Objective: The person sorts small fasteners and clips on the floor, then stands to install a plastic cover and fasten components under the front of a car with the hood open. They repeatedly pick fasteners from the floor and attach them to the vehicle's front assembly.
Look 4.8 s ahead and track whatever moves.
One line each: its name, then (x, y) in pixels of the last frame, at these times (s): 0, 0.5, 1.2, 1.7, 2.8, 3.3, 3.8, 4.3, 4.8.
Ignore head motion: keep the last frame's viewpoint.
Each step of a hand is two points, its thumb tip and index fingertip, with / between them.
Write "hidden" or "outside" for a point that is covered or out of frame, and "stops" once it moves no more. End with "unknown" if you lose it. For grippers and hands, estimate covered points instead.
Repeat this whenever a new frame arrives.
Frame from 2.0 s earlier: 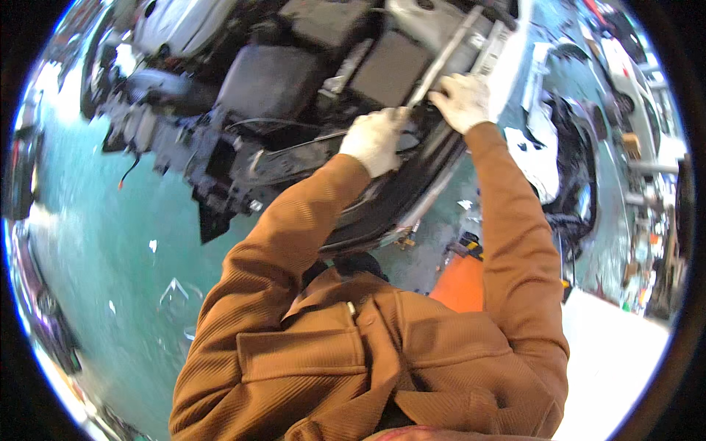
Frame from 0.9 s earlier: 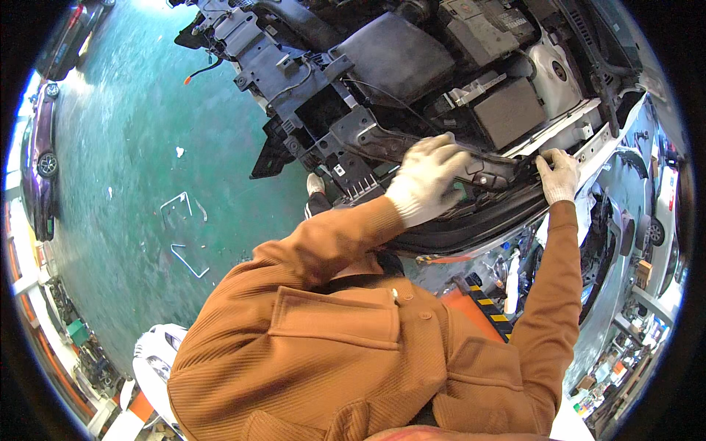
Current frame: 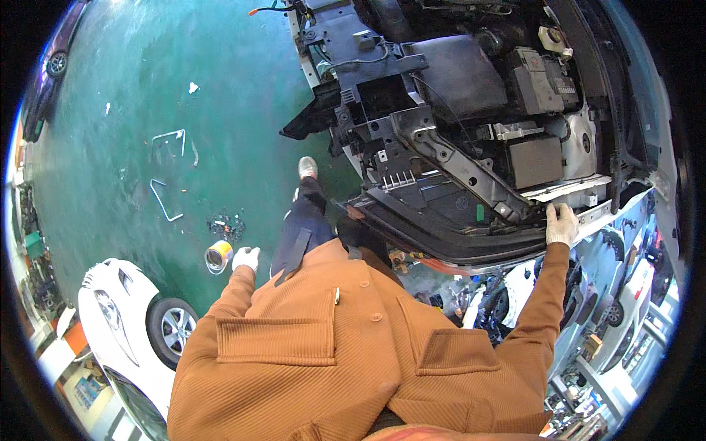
left hand: (258, 248)/(250, 248) (271, 212)/(267, 210) (258, 249)/(258, 250) (259, 222)/(261, 223) (342, 215)/(349, 216) (311, 214)/(315, 216) (309, 180)/(315, 177) (327, 152)/(330, 126) (324, 166)/(331, 148)
right hand: (550, 208)/(555, 207) (531, 176)/(541, 173) (452, 98)/(476, 57) (460, 76)/(479, 74) (466, 101)/(489, 70) (456, 105)/(478, 66) (429, 86)/(450, 53) (428, 319)/(447, 327) (395, 176)/(406, 177)

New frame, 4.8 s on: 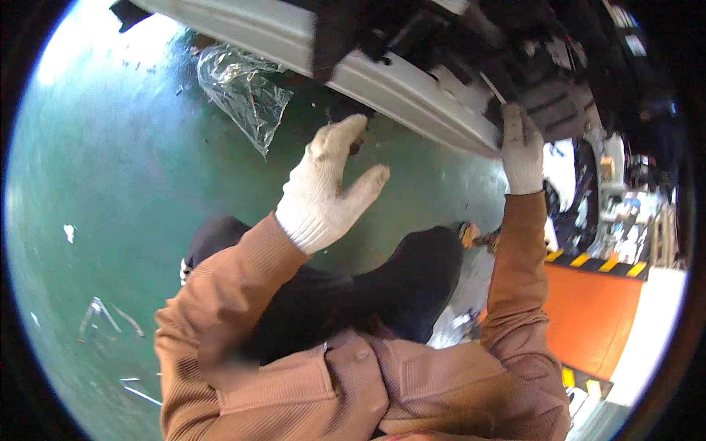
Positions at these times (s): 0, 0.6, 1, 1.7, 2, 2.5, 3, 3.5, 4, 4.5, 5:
left hand: (375, 174)/(358, 121) (377, 245)/(373, 207) (370, 236)/(366, 199) (358, 215)/(351, 186) (330, 168)/(322, 151) unknown
right hand: (508, 102)/(504, 101) (512, 105)/(508, 116) (506, 105)/(510, 111) (500, 105)/(498, 111) (484, 102)/(479, 110) (474, 98)/(467, 107) (496, 99)/(485, 94) (512, 109)/(498, 102) (506, 107)/(488, 110) (503, 111)/(487, 109) (513, 125)/(495, 124)

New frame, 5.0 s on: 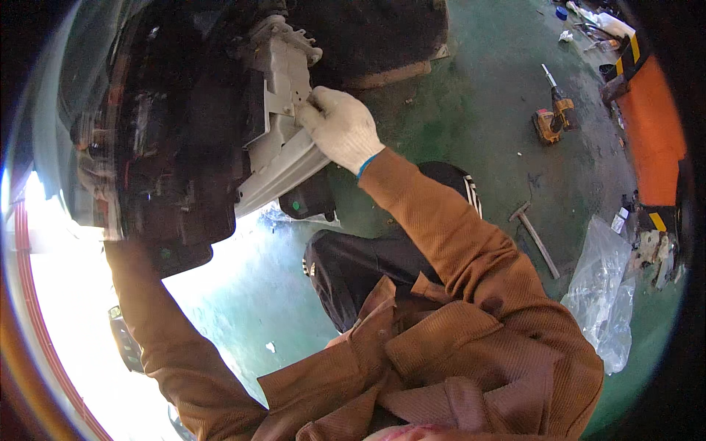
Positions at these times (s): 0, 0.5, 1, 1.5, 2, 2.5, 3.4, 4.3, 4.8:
left hand: (104, 120)/(95, 118) (95, 142)/(85, 139) (90, 150)/(78, 145) (89, 155)/(76, 151) (92, 155)/(78, 150) (76, 188)/(60, 184) (62, 205)/(58, 199) (83, 177)/(70, 159) unknown
right hand: (304, 107)/(314, 112) (318, 107)/(314, 105) (323, 123)/(316, 109) (325, 133)/(315, 117) (328, 144)/(314, 125) (333, 151)/(319, 129) (332, 151)/(320, 130) (330, 134)/(325, 104) (365, 89)/(360, 81)

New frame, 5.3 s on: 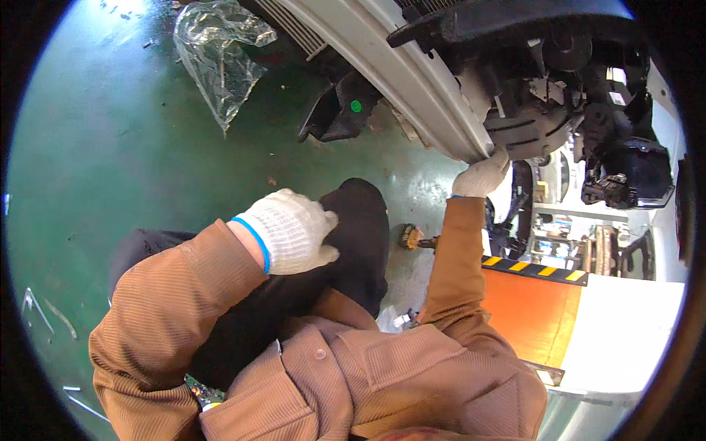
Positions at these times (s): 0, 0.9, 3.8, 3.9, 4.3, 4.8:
left hand: (326, 254)/(311, 227) (314, 226)/(303, 197) unknown
right hand: (502, 149)/(499, 140) (503, 167)/(500, 154) (521, 145)/(518, 148) (521, 145)/(519, 147) (523, 140)/(517, 140) (535, 129)/(514, 134)

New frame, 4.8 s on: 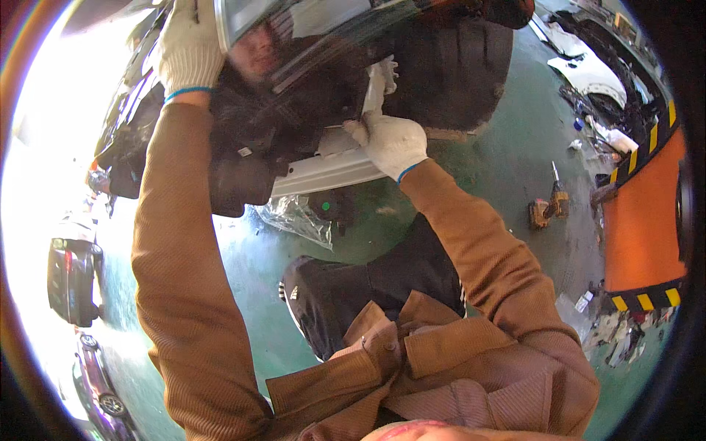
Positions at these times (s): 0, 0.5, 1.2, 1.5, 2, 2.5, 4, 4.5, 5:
left hand: (217, 18)/(200, 3) (209, 34)/(194, 5) (231, 20)/(222, 10) (237, 11)/(205, 11) (241, 3)/(239, 13) (232, 3)/(242, 14) (260, 10)/(238, 21) (264, 2)/(242, 18) (186, 35)/(160, 65)
right hand: (349, 127)/(374, 124) (350, 127)/(373, 129) (368, 129)/(386, 125) (385, 154)/(399, 143) outside outside outside outside outside

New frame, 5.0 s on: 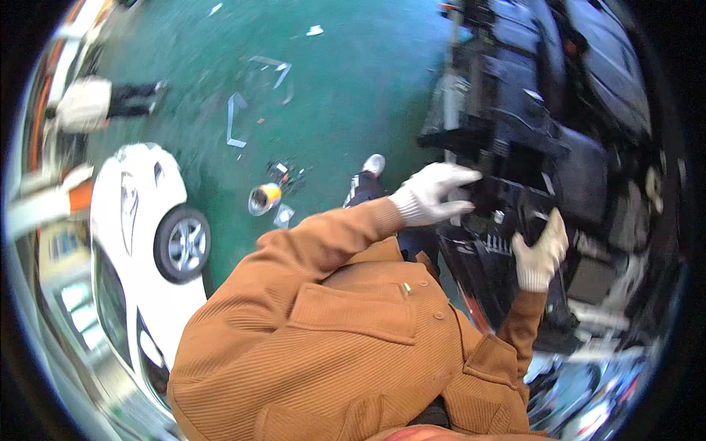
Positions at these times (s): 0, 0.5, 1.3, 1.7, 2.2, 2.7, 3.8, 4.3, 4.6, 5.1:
left hand: (463, 210)/(472, 175) (308, 315)/(309, 318) (307, 312)/(315, 315) (317, 189)/(320, 186) (320, 176)/(326, 177) (307, 175)/(312, 173) (319, 174)/(324, 171) stops
right hand: (523, 237)/(556, 208) (434, 268)/(436, 263) (407, 180)/(410, 182) (318, 161)/(322, 163) (302, 184)/(299, 179) (296, 182)/(289, 174) (288, 180)/(290, 177) (312, 170)/(313, 168) (305, 167)/(306, 165) (304, 184)/(302, 182)

